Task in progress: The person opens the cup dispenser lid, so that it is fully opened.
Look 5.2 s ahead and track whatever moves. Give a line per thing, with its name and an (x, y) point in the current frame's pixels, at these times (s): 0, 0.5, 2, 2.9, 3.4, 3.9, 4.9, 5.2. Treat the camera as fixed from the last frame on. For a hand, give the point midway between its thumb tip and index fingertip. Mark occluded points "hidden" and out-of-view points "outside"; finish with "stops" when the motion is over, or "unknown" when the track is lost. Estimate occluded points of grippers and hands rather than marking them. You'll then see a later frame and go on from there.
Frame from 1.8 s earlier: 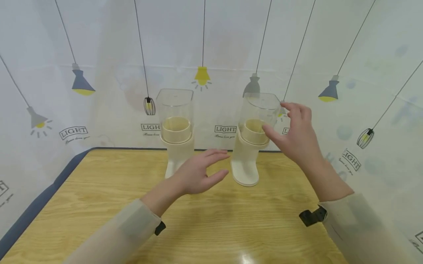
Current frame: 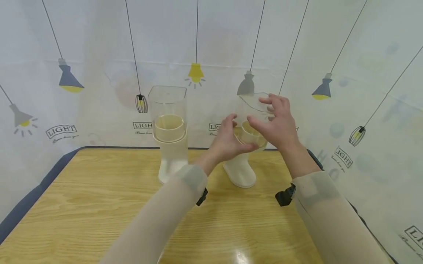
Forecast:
clear plastic dispenser lid: (254, 119) (256, 120) (257, 120) (257, 120) (258, 120) (259, 120) (260, 120) (264, 118)
left hand: (246, 130) (247, 133) (249, 135) stops
right hand: (253, 110) (257, 112) (257, 110) (254, 107) (255, 106) (256, 105) (257, 107) (268, 101)

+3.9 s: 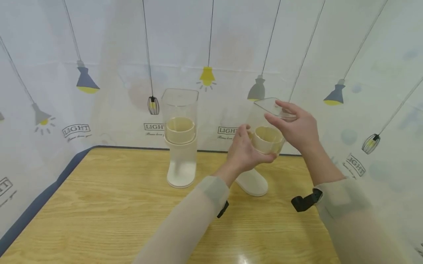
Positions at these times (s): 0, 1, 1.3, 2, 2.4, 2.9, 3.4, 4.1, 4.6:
clear plastic dispenser lid: (270, 125) (272, 125) (277, 123) (290, 113) (325, 117) (331, 140) (330, 161) (323, 175) (316, 167)
right hand: (268, 109) (269, 111) (280, 106) (298, 98) (329, 98) (339, 127) (332, 149) (322, 159) (319, 154)

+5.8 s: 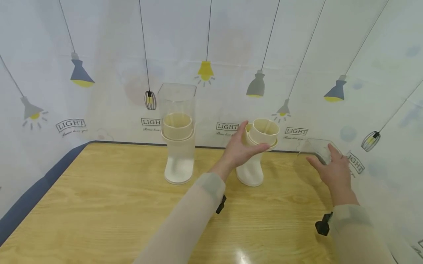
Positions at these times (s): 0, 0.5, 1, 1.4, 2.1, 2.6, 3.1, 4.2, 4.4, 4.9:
left hand: (256, 131) (255, 131) (255, 130) (250, 134) (242, 157) (215, 163) (183, 156) (178, 121) (179, 125) (180, 130)
right hand: (315, 149) (313, 148) (316, 146) (319, 140) (283, 145) (251, 148) (224, 136) (181, 111) (182, 111) (185, 111)

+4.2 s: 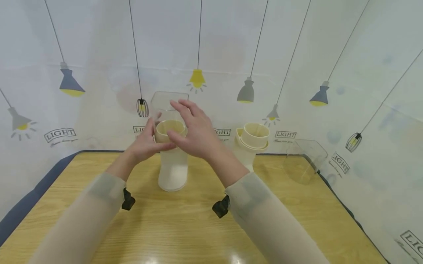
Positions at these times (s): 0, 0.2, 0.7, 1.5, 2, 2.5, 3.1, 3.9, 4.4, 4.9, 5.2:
clear plastic dispenser lid: (170, 116) (171, 117) (171, 121) (172, 124) (173, 124) (175, 124) (175, 124) (174, 123) (174, 122) (173, 121) (179, 114)
cream cup dispenser stand: (172, 155) (173, 155) (173, 157) (175, 160) stops
left hand: (171, 128) (172, 131) (173, 136) (176, 142) (177, 143) (177, 144) (178, 143) (177, 143) (178, 143) (176, 142) (175, 141)
right hand: (173, 117) (174, 118) (177, 117) (182, 119) (177, 116) (176, 116) (174, 111) (173, 110) (172, 110) (173, 111) (180, 104)

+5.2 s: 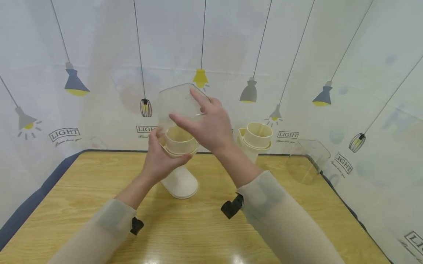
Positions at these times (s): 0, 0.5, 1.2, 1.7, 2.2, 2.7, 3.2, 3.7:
clear plastic dispenser lid: (182, 114) (195, 107) (240, 114) (264, 135) (284, 159) (302, 177) (319, 185) (326, 187)
left hand: (178, 141) (175, 140) (172, 140) (174, 138) (174, 136) (173, 134) stops
right hand: (183, 104) (200, 96) (240, 105) (268, 129) (285, 152) (301, 166) (319, 170) (327, 171)

